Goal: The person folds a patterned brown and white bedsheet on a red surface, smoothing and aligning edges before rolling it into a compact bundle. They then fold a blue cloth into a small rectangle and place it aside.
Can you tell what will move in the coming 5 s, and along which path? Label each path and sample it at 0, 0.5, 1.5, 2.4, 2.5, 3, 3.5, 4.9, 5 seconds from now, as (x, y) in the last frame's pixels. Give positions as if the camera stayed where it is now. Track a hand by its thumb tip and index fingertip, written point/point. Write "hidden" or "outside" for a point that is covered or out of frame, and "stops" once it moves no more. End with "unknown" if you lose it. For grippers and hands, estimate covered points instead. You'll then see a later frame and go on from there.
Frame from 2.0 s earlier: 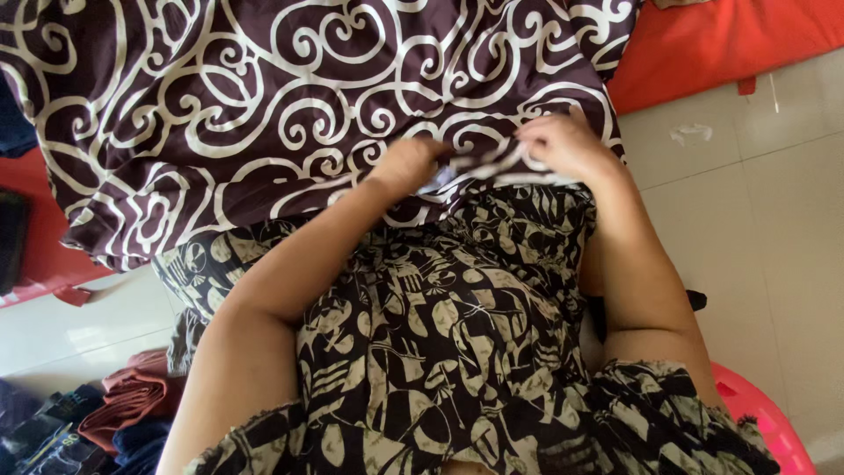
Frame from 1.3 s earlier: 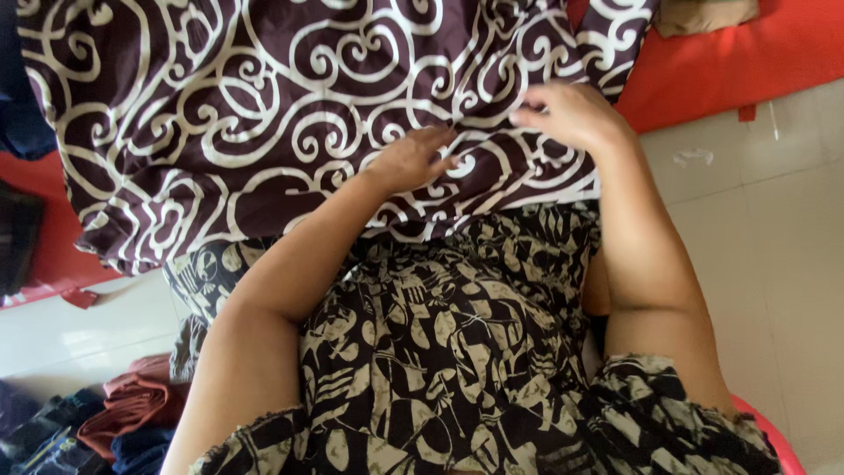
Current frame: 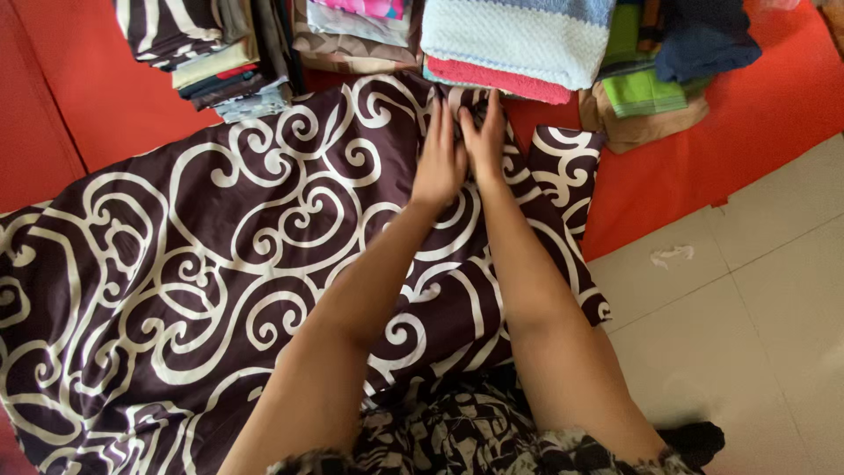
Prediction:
brown and white swirl-patterned bedsheet: (283, 264) (284, 290) (278, 302) (267, 308) (266, 312) (284, 314) (292, 313) (302, 302) (306, 298)
left hand: (463, 146)/(444, 101) (477, 382)/(468, 314) (407, 308)/(401, 299) (415, 331)/(384, 280) (424, 345)/(400, 290) (414, 377)/(434, 340) (387, 294)/(372, 254) (298, 280)/(271, 247) (298, 279)/(271, 245)
right hand: (466, 112)/(497, 83) (431, 267)/(436, 225) (484, 305)/(465, 271) (507, 259)/(503, 224) (504, 262)/(502, 227) (568, 315)/(559, 306) (395, 306)/(382, 274) (471, 140)/(499, 137) (416, 180)/(423, 154)

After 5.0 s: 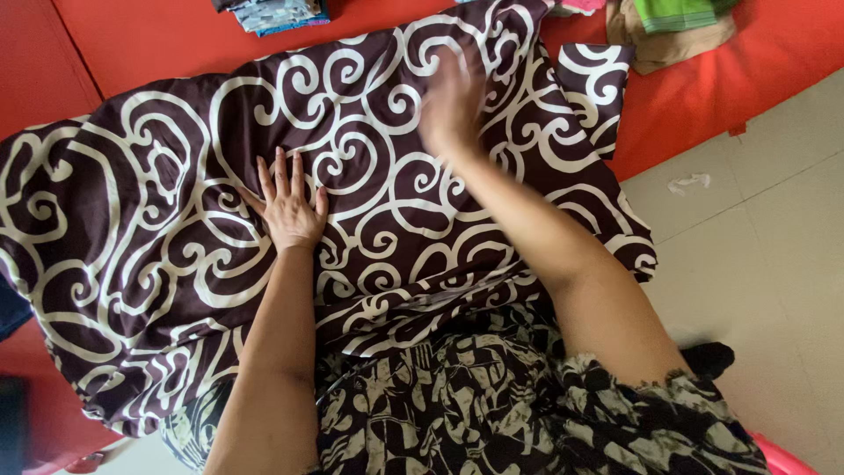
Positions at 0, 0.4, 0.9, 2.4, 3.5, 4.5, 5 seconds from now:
brown and white swirl-patterned bedsheet: (330, 201) (323, 202) (325, 197) (376, 222) (329, 171) (345, 152) (317, 179)
left hand: (322, 184)/(294, 149) (316, 185)/(290, 149) (317, 184)/(292, 150) (422, 349)/(424, 290) (355, 198)/(349, 187) (317, 189)/(306, 188) (243, 234)/(232, 225)
right hand: (439, 72)/(446, 49) (446, 66)/(469, 18) (342, 100)/(349, 59) (556, 302)/(512, 265) (579, 120)/(581, 97) (446, 131)/(456, 114) (377, 205)/(370, 167)

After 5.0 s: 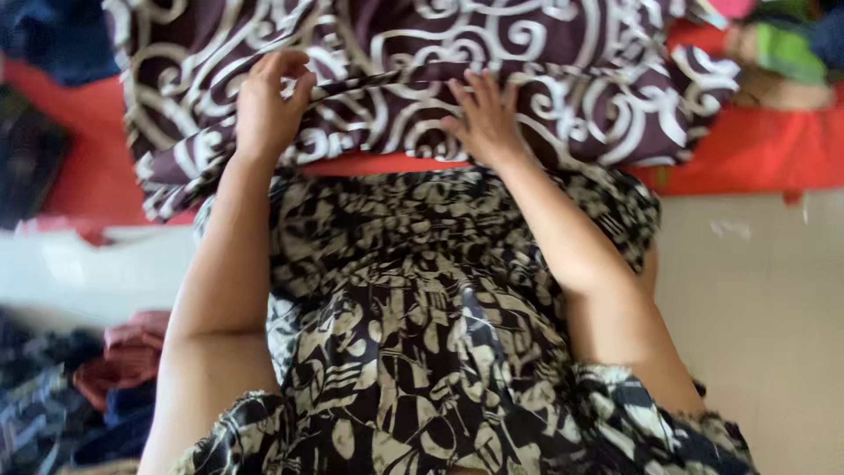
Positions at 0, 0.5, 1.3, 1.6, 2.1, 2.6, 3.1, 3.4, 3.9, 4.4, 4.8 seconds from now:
brown and white swirl-patterned bedsheet: (402, 66) (391, 91) (408, 64) (422, 58) (404, 70) (406, 80) (377, 72) (372, 78) (369, 79) (372, 66) (359, 56)
left hand: (310, 83)/(303, 69) (208, 197)/(168, 153) unknown
right hand: (442, 124)/(452, 84) (318, 160)/(287, 108) (340, 46)/(358, 31) (401, 61)/(412, 52) (395, 87)/(418, 69) (340, 78)/(361, 47) (349, 81)/(354, 40) (356, 151)/(346, 108) (417, 127)/(419, 82) (482, 81)/(508, 61) (423, 136)/(426, 87)

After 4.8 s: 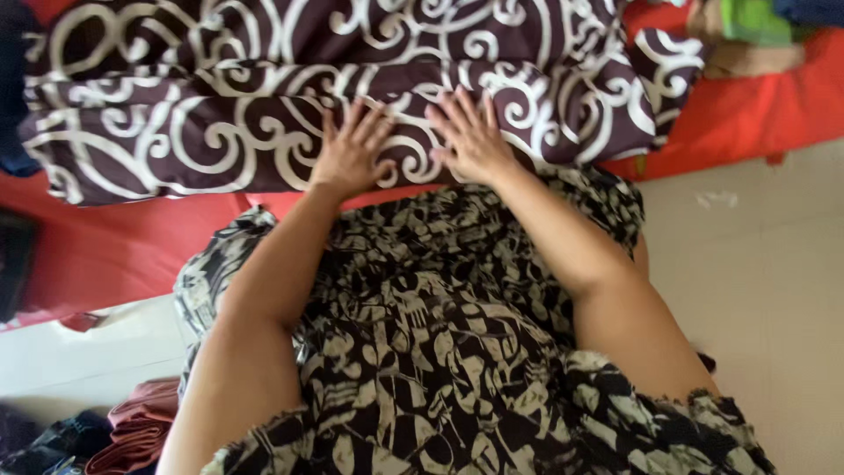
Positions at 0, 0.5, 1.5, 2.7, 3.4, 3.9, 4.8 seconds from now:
brown and white swirl-patterned bedsheet: (363, 86) (382, 83) (376, 103) (375, 95) (373, 89) (378, 135) (376, 133)
left hand: (400, 158)/(397, 112) (504, 157)/(511, 107) (459, 127)/(455, 86) (368, 32)/outside (305, 21)/(325, 2) (311, 164)/(349, 135) (434, 166)/(420, 126)
right hand: (430, 151)/(428, 106) (620, 79)/(650, 70) (638, 113)/(646, 112) (526, 37)/(530, 4) (567, 38)/(569, 20) (608, 146)/(575, 131) (637, 96)/(635, 98)

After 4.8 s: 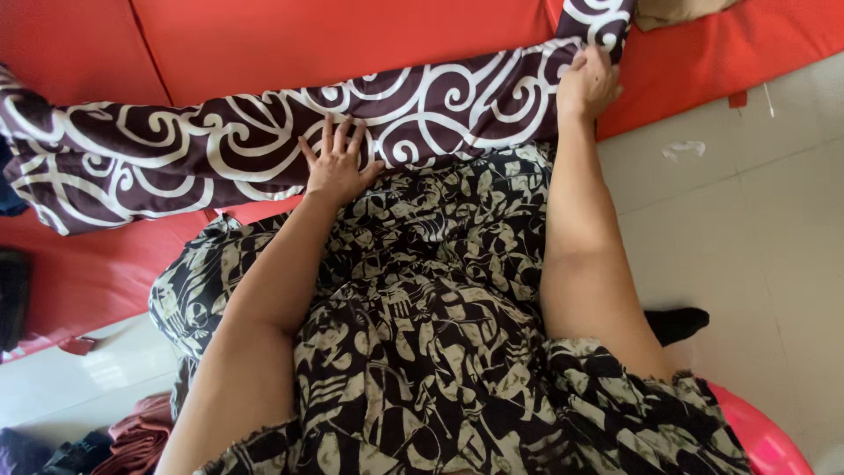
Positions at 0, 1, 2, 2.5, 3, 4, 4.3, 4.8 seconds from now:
left hand: (381, 164)/(361, 124) (379, 164)/(357, 120) (430, 147)/(429, 142) (428, 143)/(426, 138) (442, 151)/(442, 117) (373, 146)/(355, 103) (329, 168)/(286, 124) (315, 194)/(297, 153)
right hand: (584, 53)/(583, 56) (585, 100)/(588, 98) (560, 115)/(570, 120) (587, 113)/(592, 117) (558, 42)/(570, 42) (366, 139)/(371, 96) (374, 170)/(371, 116) (393, 137)/(374, 125)

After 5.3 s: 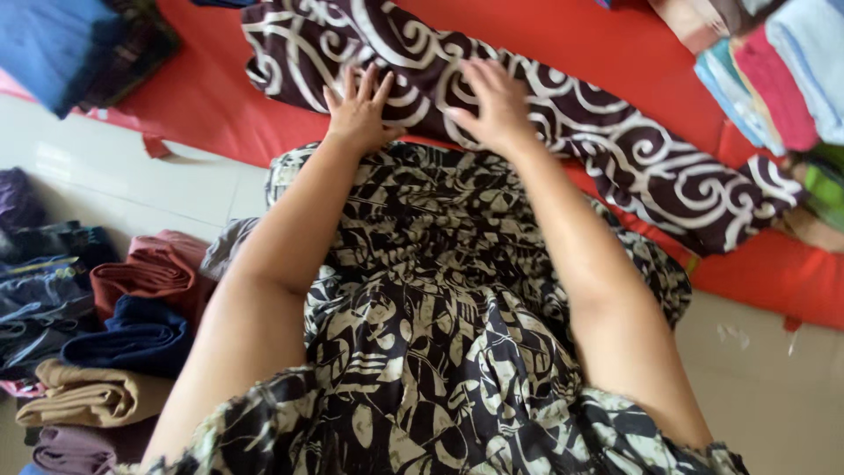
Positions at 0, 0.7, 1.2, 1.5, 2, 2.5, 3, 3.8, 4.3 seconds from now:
brown and white swirl-patterned bedsheet: (508, 112) (509, 102) (494, 84) (496, 89) (496, 98) (495, 94) (508, 102) (522, 120) (513, 116)
left hand: (404, 129)/(387, 73) (329, 31)/(318, 22) (277, 9)/outside (289, 15)/(245, 5) (211, 19)/(210, 13) (392, 59)/(373, 15) (383, 67)/(365, 26) (370, 61)/(354, 22) (438, 136)/(439, 70)
right hand: (452, 115)/(469, 64) (357, 15)/(364, 15) (352, 94)/(322, 74) (357, 97)/(318, 88) (357, 103)/(330, 85) (451, 124)/(463, 89) (498, 120)/(487, 103) (423, 118)/(439, 69) (433, 126)/(447, 77)

